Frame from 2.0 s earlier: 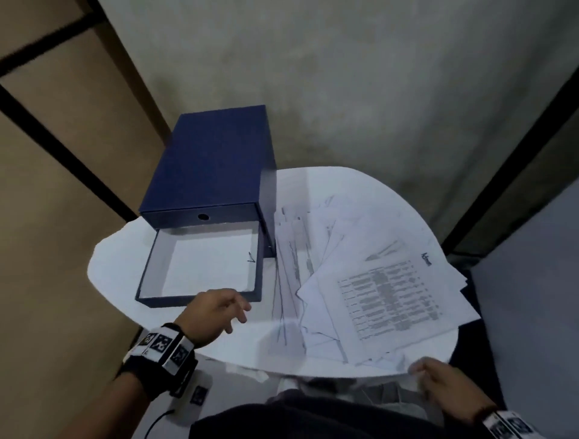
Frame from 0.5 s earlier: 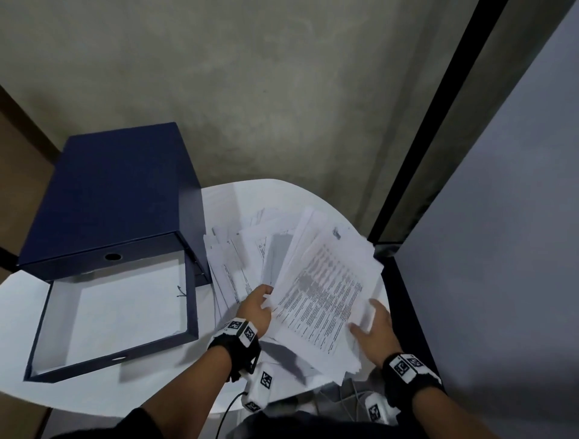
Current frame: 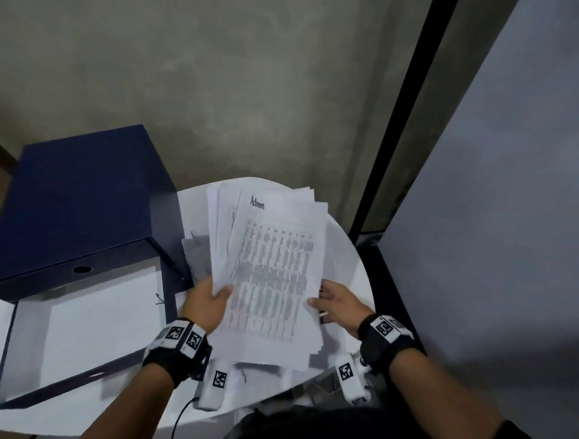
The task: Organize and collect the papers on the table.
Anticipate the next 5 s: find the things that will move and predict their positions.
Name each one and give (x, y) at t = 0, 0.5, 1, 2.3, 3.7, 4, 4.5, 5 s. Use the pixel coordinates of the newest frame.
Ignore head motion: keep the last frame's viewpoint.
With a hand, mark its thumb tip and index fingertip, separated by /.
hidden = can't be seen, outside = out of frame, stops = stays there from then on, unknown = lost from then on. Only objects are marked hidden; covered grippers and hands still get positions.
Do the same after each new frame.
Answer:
stack of white printed papers: (270, 276) (174, 249) (155, 260) (273, 248) (312, 304) (312, 300) (317, 282) (281, 263)
left hand: (230, 284)/(229, 277) (136, 275)/(133, 273) (119, 287)/(118, 285) (226, 266)/(230, 260) (227, 291)/(225, 288) (194, 259)/(192, 248) (115, 196)/(113, 213) (226, 255)/(227, 247)
right hand: (309, 299)/(304, 289) (316, 301)/(341, 286) (310, 305)/(328, 284) (310, 252)/(311, 235) (339, 311)/(338, 302) (341, 306)/(340, 298) (335, 284)/(335, 273) (333, 253)/(316, 250)

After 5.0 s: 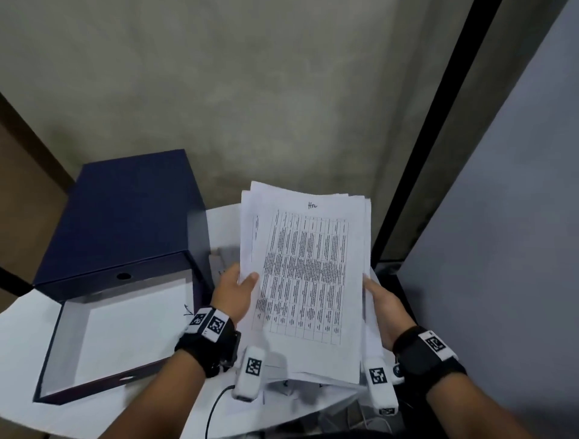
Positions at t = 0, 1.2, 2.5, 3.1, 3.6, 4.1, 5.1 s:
stack of white printed papers: (306, 282) (363, 330) (308, 264) (303, 273) (292, 255) (284, 272) (153, 271)
left hand: (255, 271)/(255, 264) (267, 321)/(248, 315) (249, 249)/(248, 255) (250, 272)/(247, 270) (253, 265)/(248, 256) (259, 280)/(250, 266) (136, 291)/(129, 284)
right hand: (357, 277)/(340, 272) (390, 356)/(390, 341) (353, 303)/(350, 286) (358, 276)/(354, 269) (334, 284)/(332, 260) (326, 286)/(323, 261) (295, 333)/(338, 312)

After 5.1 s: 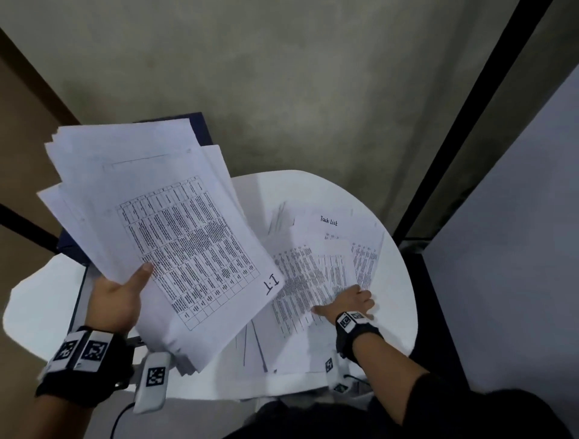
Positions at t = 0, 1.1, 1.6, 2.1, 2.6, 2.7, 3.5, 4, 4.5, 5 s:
stack of white printed papers: (167, 240) (164, 246) (164, 242) (199, 235) (275, 247) (269, 248) (230, 259) (179, 266) (171, 268) (177, 269)
left hand: (150, 260)/(144, 252) (145, 268)/(142, 260) (145, 262)/(140, 252) (188, 245)/(186, 255) (219, 266)/(224, 249) (212, 263)/(219, 253) (195, 266)/(191, 265) (150, 280)/(146, 270) (144, 285)/(141, 273) (146, 287)/(144, 272)
right hand: (311, 308)/(358, 291) (322, 312)/(330, 267) (338, 280)/(340, 278) (397, 211)/(405, 186) (335, 254)/(330, 234) (328, 253)/(322, 235) (311, 272)/(313, 258) (330, 288)/(368, 293) (329, 300)/(357, 290) (327, 298)/(363, 285)

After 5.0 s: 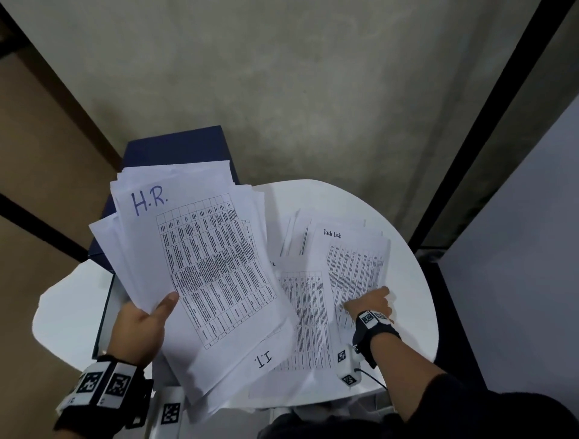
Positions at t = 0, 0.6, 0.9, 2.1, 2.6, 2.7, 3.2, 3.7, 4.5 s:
stack of white printed papers: (201, 276) (217, 258) (258, 248) (394, 327) (390, 327) (388, 327) (385, 328) (379, 323) (370, 323)
left hand: (173, 294)/(170, 279) (191, 274)/(189, 275) (248, 258)/(245, 251) (289, 307)/(269, 299) (293, 310)/(291, 288) (295, 306)/(298, 281) (297, 301)/(283, 267) (292, 266)/(289, 266) (317, 261)/(304, 260)
right hand: (344, 307)/(380, 295) (417, 262)/(424, 251) (380, 256)/(384, 235) (414, 344)/(420, 336) (412, 344)/(418, 336) (409, 342)/(418, 338) (406, 338)/(419, 334) (403, 332)/(409, 323) (398, 329)/(398, 331)

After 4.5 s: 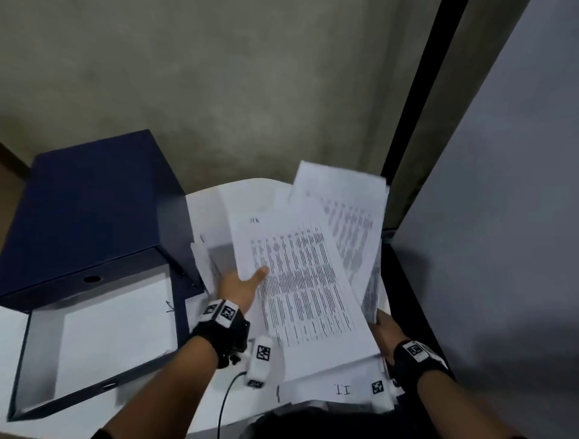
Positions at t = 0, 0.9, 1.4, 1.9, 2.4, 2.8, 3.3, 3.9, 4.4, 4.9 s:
left hand: (265, 264)/(254, 264) (262, 295)/(242, 280) (252, 293)/(243, 287) (213, 230)/(212, 232) (269, 326)/(273, 318) (284, 332)/(282, 335) (258, 312)/(232, 302) (251, 302)/(228, 292) (247, 287)/(238, 291) (181, 219)/(179, 212)
right hand: (354, 317)/(354, 318) (367, 335)/(363, 318) (363, 334)/(363, 320) (358, 330)/(361, 319) (368, 312)/(362, 319) (367, 310)/(360, 318) (361, 332)/(362, 320) stops

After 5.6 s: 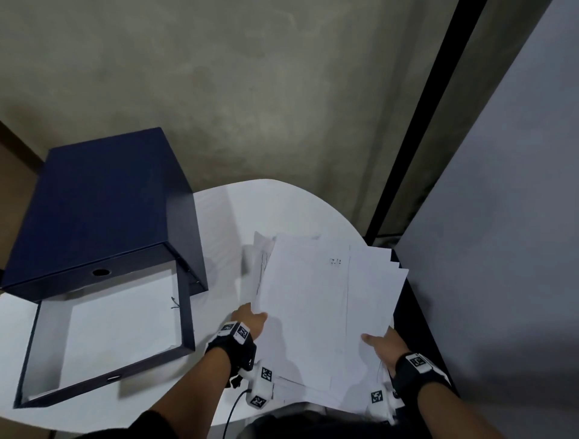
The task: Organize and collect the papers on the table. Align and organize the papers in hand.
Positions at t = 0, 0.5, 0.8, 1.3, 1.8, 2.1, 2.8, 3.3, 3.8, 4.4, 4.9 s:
stack of white printed papers: (321, 321) (333, 323) (326, 349) (323, 321) (324, 284) (310, 218) (298, 264) (302, 270) (301, 258) (298, 268) (296, 275)
left hand: (265, 314)/(260, 313) (241, 236)/(243, 209) (254, 238)/(253, 224) (269, 321)/(258, 303) (275, 287)/(244, 272) (253, 257)/(243, 239) (241, 290)/(240, 270) (244, 292)/(258, 265) (257, 265)/(246, 245) (253, 275)/(246, 241) (252, 248)/(236, 231)
right hand: (363, 337)/(368, 327) (362, 335)/(363, 324) (356, 333)/(361, 323) (354, 320)/(359, 315) (360, 302)/(357, 279) (352, 266)/(350, 247) (348, 290)/(349, 248) (352, 290)/(355, 245) (346, 268)/(356, 239) (350, 273)/(361, 243) (335, 254)/(359, 232)

